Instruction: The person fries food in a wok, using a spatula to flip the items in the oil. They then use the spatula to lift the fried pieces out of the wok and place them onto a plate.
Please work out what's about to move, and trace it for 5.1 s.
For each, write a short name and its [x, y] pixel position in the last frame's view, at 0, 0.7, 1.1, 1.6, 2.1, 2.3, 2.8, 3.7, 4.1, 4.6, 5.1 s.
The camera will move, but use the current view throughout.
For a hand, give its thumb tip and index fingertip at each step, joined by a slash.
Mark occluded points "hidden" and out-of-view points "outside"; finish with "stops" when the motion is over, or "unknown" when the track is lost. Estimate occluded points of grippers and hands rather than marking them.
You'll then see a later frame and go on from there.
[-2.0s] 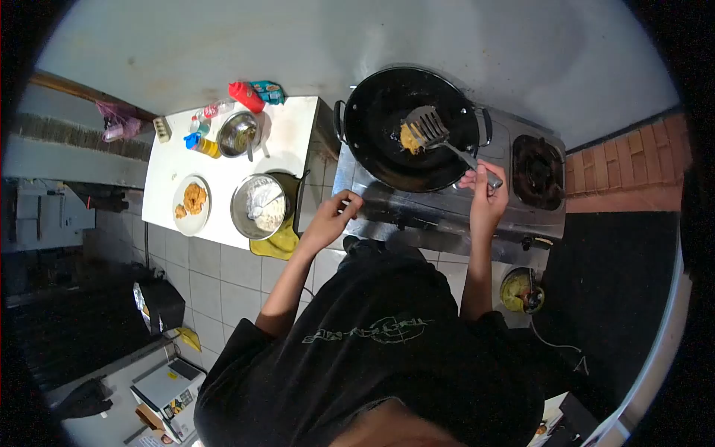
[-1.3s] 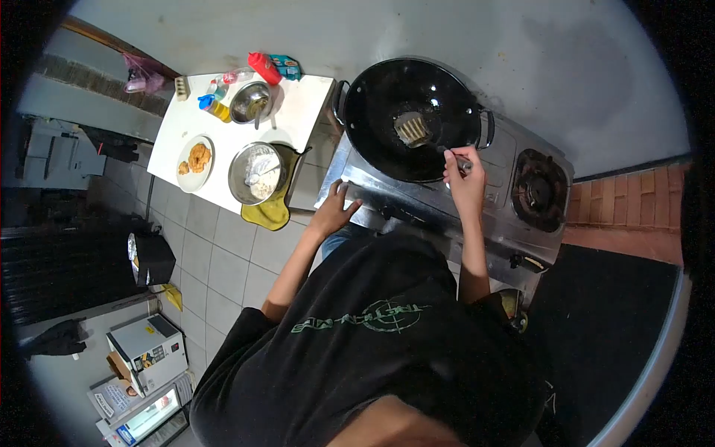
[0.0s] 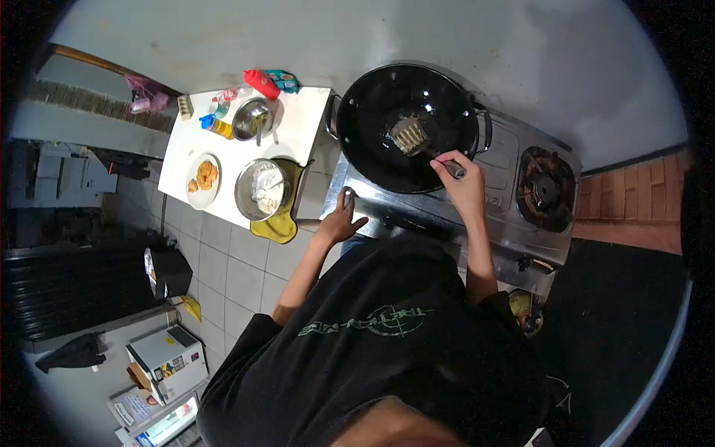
slotted metal spatula: [428, 151] [419, 145] [420, 146] [433, 141] [420, 144] [419, 144] [419, 144] [420, 143] [417, 150] [424, 136] [438, 140]
golden fried fritter: [409, 139] [409, 139] [409, 139] [409, 139] [409, 139] [409, 139] [409, 139] [409, 139] [396, 143] [400, 131] [390, 137]
right hand: [434, 159]/[441, 159] [431, 145]/[441, 155] [432, 148]/[440, 156] [449, 141]/[447, 150] [434, 142]/[436, 150] [433, 141]/[435, 149] [432, 140]/[433, 148] [433, 140]/[434, 148] [437, 143]/[435, 154] [444, 132]/[440, 140] [461, 140]/[457, 150]

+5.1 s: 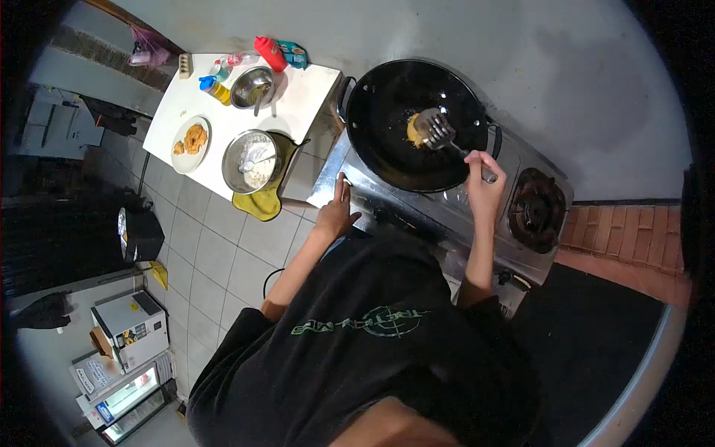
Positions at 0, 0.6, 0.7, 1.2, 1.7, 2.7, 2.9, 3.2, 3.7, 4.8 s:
slotted metal spatula: [451, 144] [466, 143] [466, 146] [458, 142] [457, 146] [455, 139] [454, 140] [444, 136] [421, 135] [449, 152]
golden fried fritter: [418, 130] [418, 130] [418, 130] [418, 130] [418, 130] [418, 130] [412, 131] [407, 131] [395, 132] [409, 139]
right hand: [475, 149]/[468, 157] [475, 151]/[475, 157] [475, 150]/[475, 155] [464, 147]/[465, 153] [460, 147]/[462, 152] [467, 135]/[467, 139] [464, 133]/[466, 138] [454, 130]/[456, 134] [424, 144]/[429, 142] [451, 170]/[453, 166]

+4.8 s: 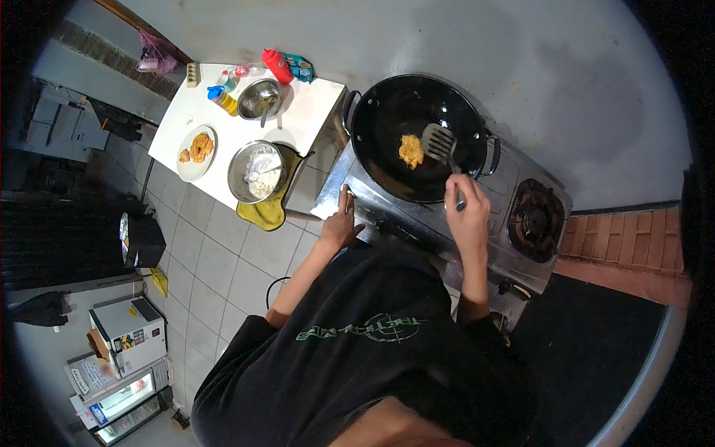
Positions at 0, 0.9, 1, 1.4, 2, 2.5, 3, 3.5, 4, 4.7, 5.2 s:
slotted metal spatula: [449, 163] [428, 158] stops
right hand: [451, 181]/[453, 177] [441, 163]/[449, 170] stops

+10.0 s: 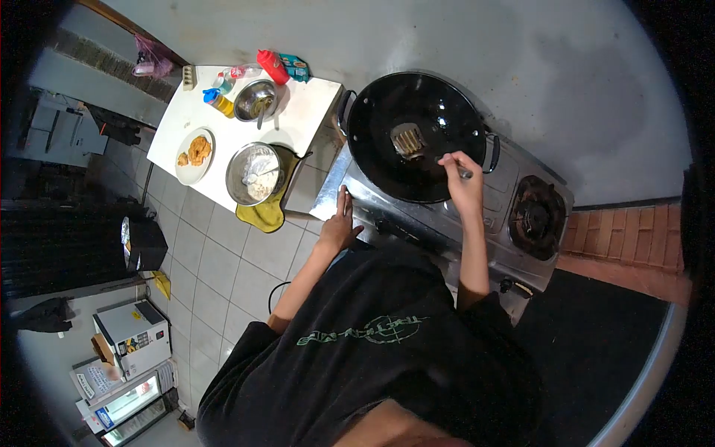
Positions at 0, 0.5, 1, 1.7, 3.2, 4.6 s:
slotted metal spatula: [427, 153] [449, 152] [444, 155] [459, 141] [443, 149] [453, 146]
right hand: [444, 151]/[442, 160] [471, 158]/[467, 167] [464, 157]/[462, 165] [468, 153]/[467, 152] [459, 147]/[456, 151] [465, 123]/[470, 126]

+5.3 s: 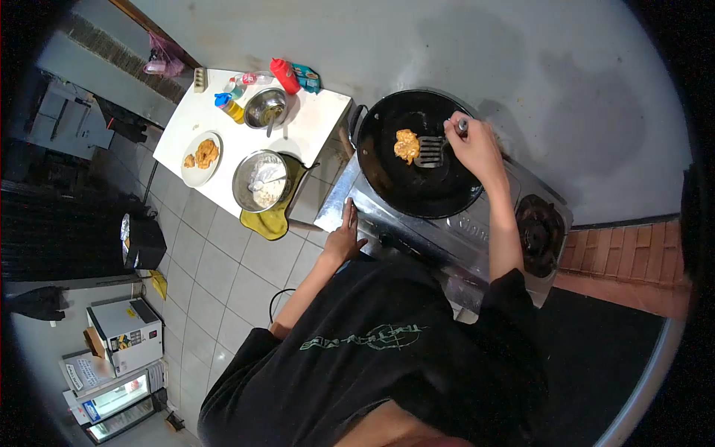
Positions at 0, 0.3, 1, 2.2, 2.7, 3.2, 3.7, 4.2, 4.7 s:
slotted metal spatula: [444, 145] [436, 143] [419, 174] [424, 196] [469, 178] [458, 169] [444, 162] [436, 157] [435, 178]
golden fried fritter: [407, 145] [401, 145] [399, 158] [394, 170] [421, 159] [421, 159] [407, 146] [399, 140] [397, 156]
right hand: [449, 119]/[458, 129] [441, 126]/[451, 134] [417, 184]/[423, 184] [421, 233]/[422, 228] [478, 169]/[481, 174] [474, 141]/[481, 156] [468, 153]/[463, 158] [462, 157]/[454, 156] [463, 184]/[454, 183]

